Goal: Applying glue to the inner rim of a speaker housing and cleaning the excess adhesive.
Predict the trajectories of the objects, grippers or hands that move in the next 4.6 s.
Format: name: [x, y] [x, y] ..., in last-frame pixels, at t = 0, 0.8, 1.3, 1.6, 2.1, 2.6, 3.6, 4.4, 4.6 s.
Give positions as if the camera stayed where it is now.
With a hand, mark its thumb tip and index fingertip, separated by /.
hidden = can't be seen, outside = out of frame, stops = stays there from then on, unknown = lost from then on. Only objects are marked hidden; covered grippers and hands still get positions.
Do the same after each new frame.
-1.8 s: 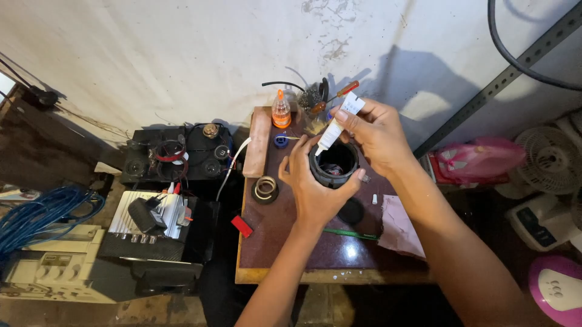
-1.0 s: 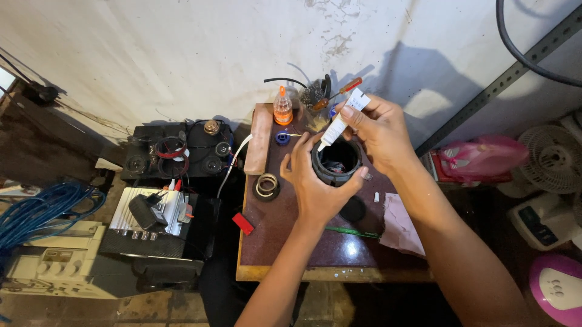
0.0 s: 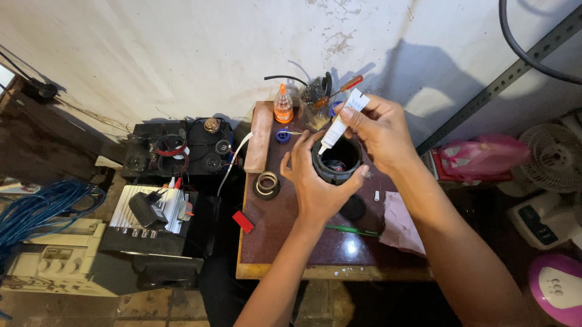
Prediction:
white glue tube: [343, 120] [351, 112] [355, 111] [359, 111] [364, 110] [369, 111] [381, 113] [390, 119] [390, 120]
right hand: [339, 112]/[341, 109] [348, 101]/[349, 101] [352, 100]/[352, 100] [357, 99]/[357, 99] [364, 99]/[365, 97] [370, 100]/[370, 99] [382, 105]/[383, 105] [389, 109]/[390, 110] [389, 111]/[390, 112]

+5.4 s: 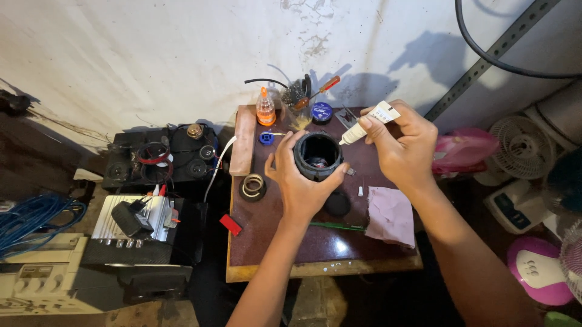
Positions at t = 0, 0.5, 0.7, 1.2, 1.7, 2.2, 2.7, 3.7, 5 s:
white glue tube: [368, 124] [368, 127] [367, 128] [365, 131] [361, 136] [357, 137] [353, 139] [345, 139] [334, 137]
right hand: [363, 113]/[368, 127] [363, 117]/[369, 133] [360, 119]/[367, 135] [357, 120]/[362, 132] [355, 124]/[357, 132] [351, 126]/[353, 132] [349, 130]/[351, 136] [341, 128]/[343, 136] [330, 125]/[332, 132]

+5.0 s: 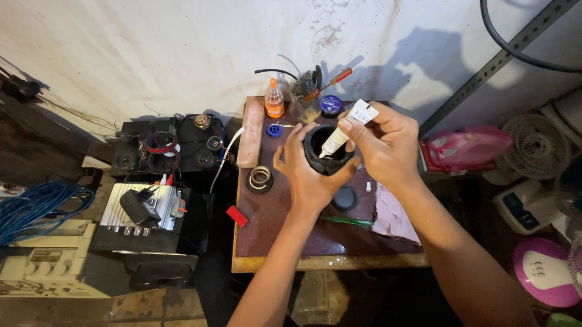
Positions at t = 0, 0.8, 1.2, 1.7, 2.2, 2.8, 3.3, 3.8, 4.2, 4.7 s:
white glue tube: [347, 129] [341, 123] [339, 120] [338, 115] [339, 112] [361, 110] [367, 147] [378, 153] [389, 148] [401, 147]
black cylindrical speaker housing: [328, 150] [328, 150] [329, 150] [328, 150] [328, 150] [327, 151] [331, 181] [336, 193] [336, 194] [348, 196]
left hand: [359, 160]/[313, 127] [359, 159]/[313, 130] [361, 161]/[313, 129] [359, 160]/[312, 128] [359, 162]/[312, 128] [357, 167]/[313, 126] [361, 198]/[316, 156] [368, 211]/[323, 170] [368, 210]/[323, 171] [378, 210]/[337, 172]
right hand: [344, 117]/[346, 124] [339, 111]/[340, 114] [339, 109]/[340, 113] [337, 106]/[339, 110] [336, 102]/[338, 106] [367, 96]/[360, 99] [375, 133]/[368, 131] [389, 136]/[375, 137] [401, 131]/[385, 133] [415, 130]/[397, 131]

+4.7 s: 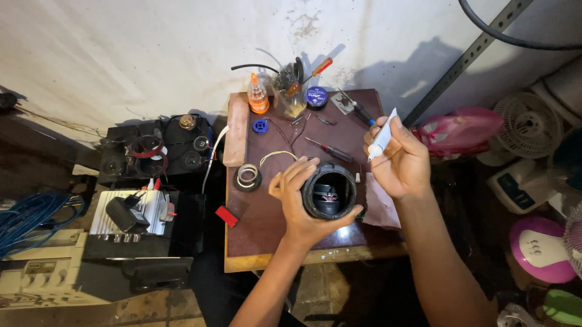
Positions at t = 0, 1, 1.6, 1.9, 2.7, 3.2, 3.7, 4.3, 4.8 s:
white glue tube: [383, 137] [369, 146] [359, 146] [356, 147] [346, 158] [352, 153] [346, 152] [393, 131] [389, 131]
black cylindrical speaker housing: [328, 192] [331, 185] [329, 184] [330, 184] [327, 183] [327, 183] [327, 183] [323, 183] [303, 151]
left hand: [360, 204]/[315, 168] [360, 197]/[317, 159] [359, 196]/[313, 158] [360, 198]/[313, 157] [359, 196]/[309, 157] [358, 197]/[308, 157] [357, 196]/[308, 157] [353, 196]/[307, 160] [335, 159]/[286, 123]
right hand: [395, 119]/[378, 121] [372, 138]/[373, 134] [364, 137]/[364, 134] [360, 137]/[362, 134] [345, 151]/[346, 147] [355, 144]/[355, 139] [347, 144]/[347, 140] [408, 118]/[390, 117] [405, 122]/[391, 125]

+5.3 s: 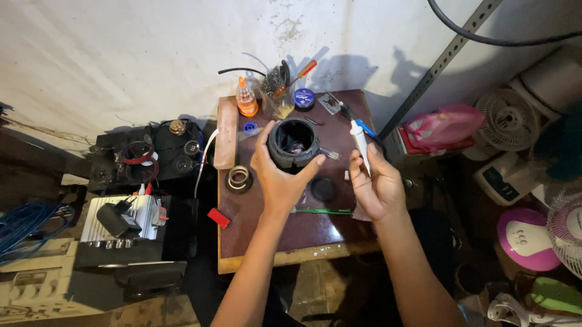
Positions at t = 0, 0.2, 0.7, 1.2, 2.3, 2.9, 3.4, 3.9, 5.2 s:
white glue tube: [360, 145] [365, 154] [310, 208] [319, 215] [320, 217] [303, 221] [301, 218] [303, 219] [310, 222]
pink cloth: [361, 211] [361, 211] [361, 211] [375, 195] [347, 215] [369, 200] [336, 213] stops
left hand: [323, 160]/[271, 124] [312, 174]/[250, 143] [319, 209]/[331, 208] [325, 216]/[329, 202] [330, 217]/[335, 215] [310, 219]/[317, 214] [307, 217]/[316, 213] [309, 220]/[317, 215] [319, 226]/[325, 208]
right hand: [369, 145]/[366, 145] [375, 158]/[372, 160] [341, 208]/[341, 209] [379, 189]/[381, 187] [336, 197]/[335, 200] [366, 169]/[369, 165] [350, 165]/[353, 156] [373, 158]/[383, 156] [339, 197]/[342, 192]

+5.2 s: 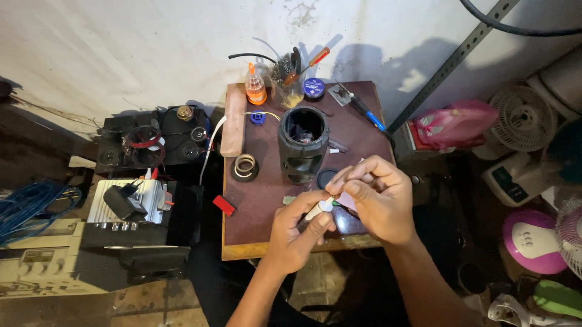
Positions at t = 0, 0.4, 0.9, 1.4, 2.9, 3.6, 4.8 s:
left hand: [326, 215]/[333, 197] [324, 212]/[331, 194] [324, 210]/[330, 194] [324, 211]/[330, 192] [326, 210]/[332, 192] [329, 209]/[334, 191] [313, 209]/[324, 195]
right hand: [348, 186]/[352, 181] [340, 181]/[342, 179] [339, 179]/[343, 177] [335, 181]/[340, 180] [343, 183]/[348, 182] [338, 179]/[338, 181] [341, 161]/[330, 148]

